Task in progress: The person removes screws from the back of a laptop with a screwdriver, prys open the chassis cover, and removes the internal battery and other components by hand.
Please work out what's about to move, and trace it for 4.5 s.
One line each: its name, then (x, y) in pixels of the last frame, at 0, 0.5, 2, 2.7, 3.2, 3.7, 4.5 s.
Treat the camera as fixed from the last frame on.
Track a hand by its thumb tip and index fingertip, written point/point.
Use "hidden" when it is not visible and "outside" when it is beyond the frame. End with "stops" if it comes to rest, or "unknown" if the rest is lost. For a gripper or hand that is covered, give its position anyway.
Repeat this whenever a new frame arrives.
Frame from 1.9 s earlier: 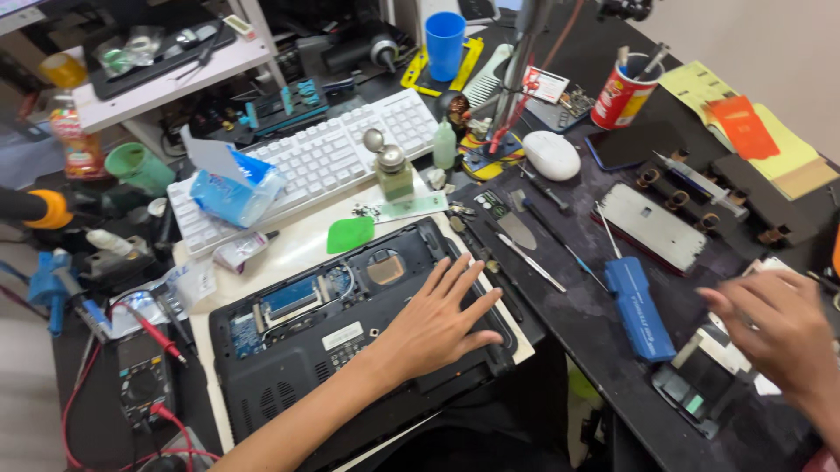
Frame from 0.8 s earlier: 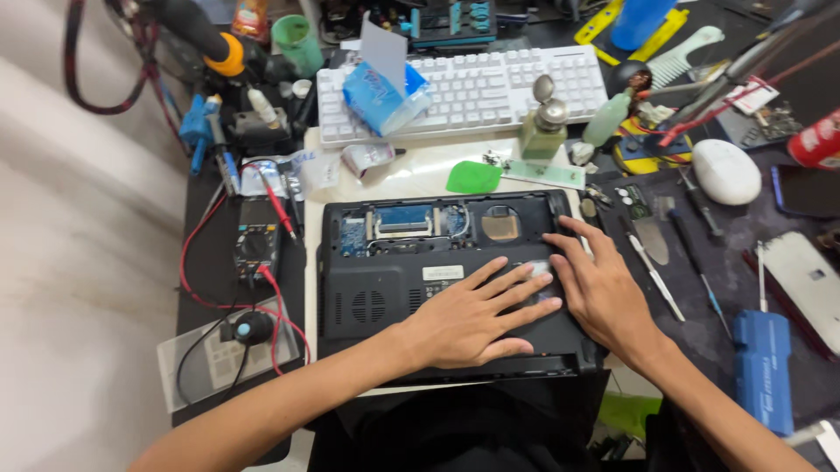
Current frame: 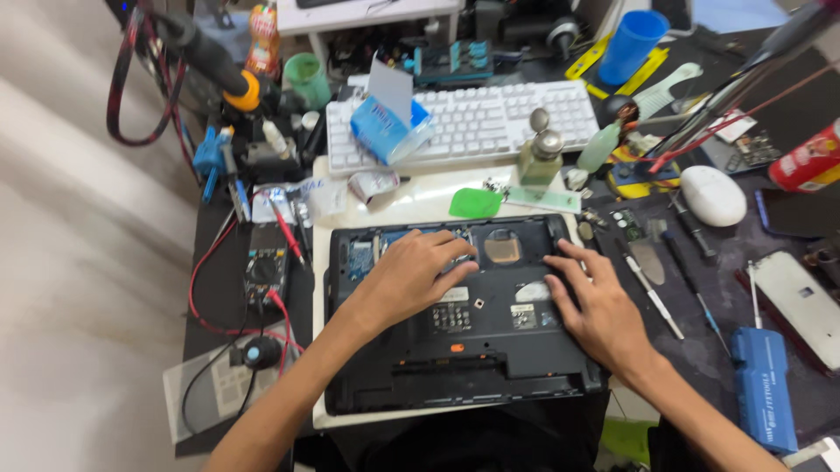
left hand: (474, 270)/(470, 255) (567, 238)/(557, 234) (550, 284)/(559, 268) (484, 187)/(484, 186) (461, 222)/(471, 211) (459, 222)/(462, 218) (488, 243)/(464, 230)
right hand: (549, 282)/(548, 259) (568, 288)/(569, 284) (573, 294)/(587, 286) (568, 276)/(567, 258) stops

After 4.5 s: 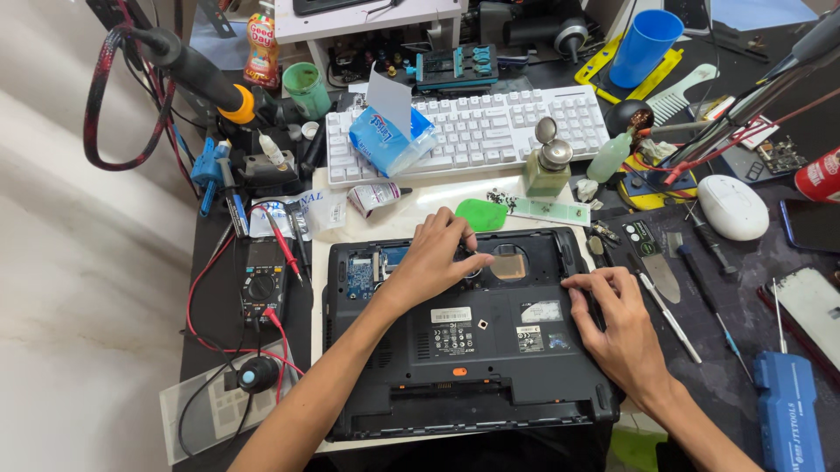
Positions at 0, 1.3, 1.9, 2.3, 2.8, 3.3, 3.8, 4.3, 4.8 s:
slim silver-white craft knife: (669, 317) (669, 317) (669, 317) (669, 317) (669, 317) (689, 306) (709, 295) (683, 300) (683, 300)
left hand: (491, 262)/(466, 248) (467, 240)/(476, 233) (468, 246)/(469, 233) (460, 238)/(456, 231) (459, 240)/(454, 232) (456, 240)/(443, 236) (460, 238)/(447, 235) (449, 239)/(433, 237) (444, 249)/(438, 232)
right hand: (572, 297)/(570, 281) (480, 283)/(481, 270) (470, 317)/(466, 301) (471, 320)/(471, 303) (515, 345)/(510, 319) (639, 325)/(652, 293) (710, 309)/(713, 292) (609, 340)/(604, 312) (612, 337)/(619, 307)

